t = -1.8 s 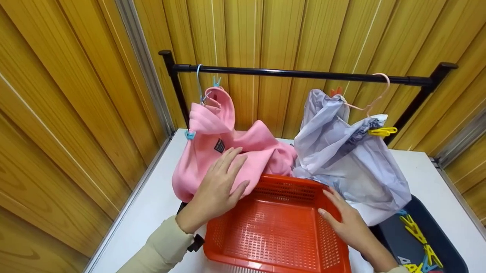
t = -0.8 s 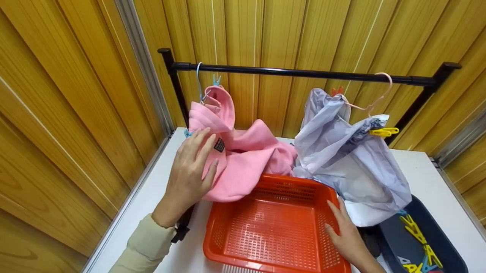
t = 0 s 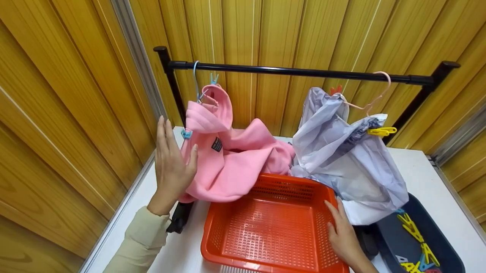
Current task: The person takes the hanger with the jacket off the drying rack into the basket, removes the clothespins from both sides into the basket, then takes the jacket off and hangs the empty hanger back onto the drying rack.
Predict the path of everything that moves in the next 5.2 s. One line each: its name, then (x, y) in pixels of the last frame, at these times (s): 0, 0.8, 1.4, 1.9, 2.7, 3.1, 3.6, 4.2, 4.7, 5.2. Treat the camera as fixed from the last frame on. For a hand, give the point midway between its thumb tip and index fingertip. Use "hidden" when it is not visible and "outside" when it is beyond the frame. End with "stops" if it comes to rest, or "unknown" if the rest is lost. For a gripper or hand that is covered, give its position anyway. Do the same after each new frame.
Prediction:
blue hanger: (200, 96) (200, 96) (200, 96) (202, 94) (203, 85) (208, 85) (214, 91) (227, 99) (232, 110) (236, 122)
light blue clothespin: (214, 79) (214, 79) (220, 78) (220, 75) (223, 62) (229, 61) (235, 63) (246, 69) (256, 76) (264, 80)
light blue clothespin: (186, 134) (186, 134) (184, 135) (183, 135) (181, 129) (186, 132) (192, 139) (199, 148) (200, 159) (204, 169)
left hand: (186, 135) (191, 137) (198, 150) (194, 149) (190, 143) (191, 145) (196, 149) (202, 150) (205, 155) (208, 162)

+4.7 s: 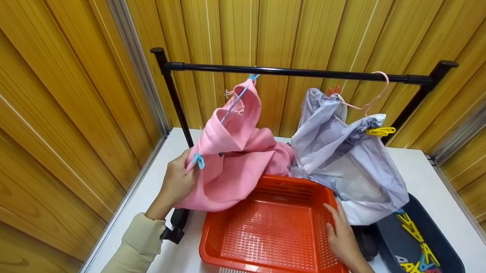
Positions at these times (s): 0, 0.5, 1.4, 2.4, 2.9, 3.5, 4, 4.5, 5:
pink zip jacket: (228, 156) (232, 159) (234, 162) (237, 161) (239, 166) stops
blue hanger: (229, 111) (234, 124) (243, 144) (259, 173) (275, 190) (276, 193) stops
light blue clothespin: (254, 77) (262, 81) (272, 92) (288, 115) (297, 133) (297, 137) stops
light blue clothespin: (198, 161) (203, 172) (205, 194) (221, 213) (233, 221) (235, 222) stops
left hand: (203, 157) (206, 164) (212, 182) (226, 199) (230, 205) stops
right hand: (329, 217) (329, 217) (329, 217) (328, 217) (329, 218) (333, 202) (327, 177) (321, 162) (315, 150)

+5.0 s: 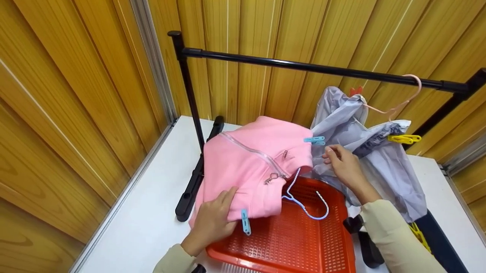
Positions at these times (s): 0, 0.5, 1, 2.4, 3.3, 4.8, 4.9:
light blue clothespin: (315, 140) (315, 140) (315, 140) (324, 141) (328, 148) (356, 161) (360, 161)
right hand: (330, 152) (327, 146) (327, 145) (337, 145) (341, 153) (366, 171) (369, 172)

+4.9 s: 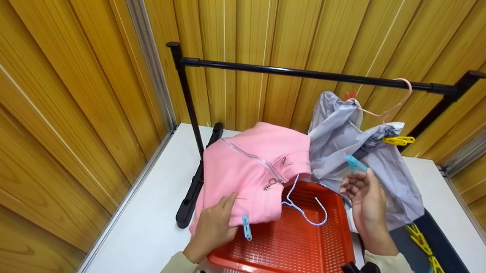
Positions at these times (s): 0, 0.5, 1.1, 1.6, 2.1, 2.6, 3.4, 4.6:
blue hanger: (290, 202) (290, 202) (290, 203) (290, 202) (290, 203) (290, 203) (290, 202) (288, 191)
light blue clothespin: (356, 163) (379, 168) (409, 174) (444, 177) (467, 184) hidden hidden (434, 261)
light blue clothespin: (247, 227) (247, 228) (247, 228) (247, 227) (247, 227) (246, 227) (246, 227) (244, 216)
left hand: (243, 209) (242, 209) (243, 209) (243, 209) (242, 210) (241, 210) (241, 210) (240, 198)
right hand: (366, 174) (384, 180) (408, 184) (434, 187) (452, 191) (462, 193) (451, 193) (398, 194)

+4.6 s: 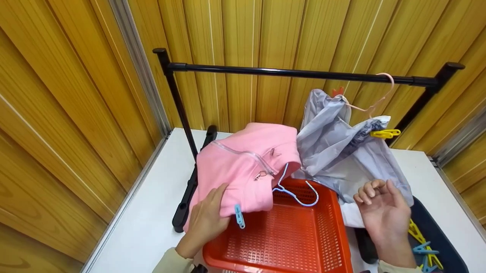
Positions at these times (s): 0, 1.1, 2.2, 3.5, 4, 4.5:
pink zip jacket: (241, 165) (240, 159) (241, 157) stops
blue hanger: (282, 189) (281, 173) (285, 169) (290, 168) (290, 167) (288, 164)
light blue clothespin: (239, 216) (241, 203) (248, 199) (257, 200) (258, 202) (269, 199)
left hand: (235, 199) (236, 188) (241, 187) (249, 188) (248, 187) (247, 184)
right hand: (387, 186) (336, 192) (284, 198) (265, 210) (266, 212) (280, 210)

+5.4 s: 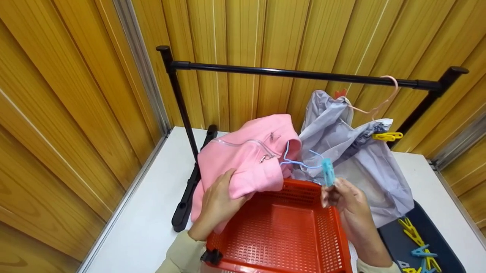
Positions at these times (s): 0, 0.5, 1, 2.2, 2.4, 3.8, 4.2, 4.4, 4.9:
blue hanger: (287, 162) (288, 162) (287, 162) (286, 164) (287, 164) (291, 172) stops
light blue clothespin: (328, 172) (378, 168) (416, 172) (396, 240) stops
left hand: (248, 183) (248, 184) (247, 184) (247, 184) (248, 185) (249, 184) (249, 185) (249, 185) (253, 195)
right hand: (336, 187) (383, 183) (418, 186) (442, 194) (433, 191) (298, 177) (300, 175) (300, 176) (304, 176)

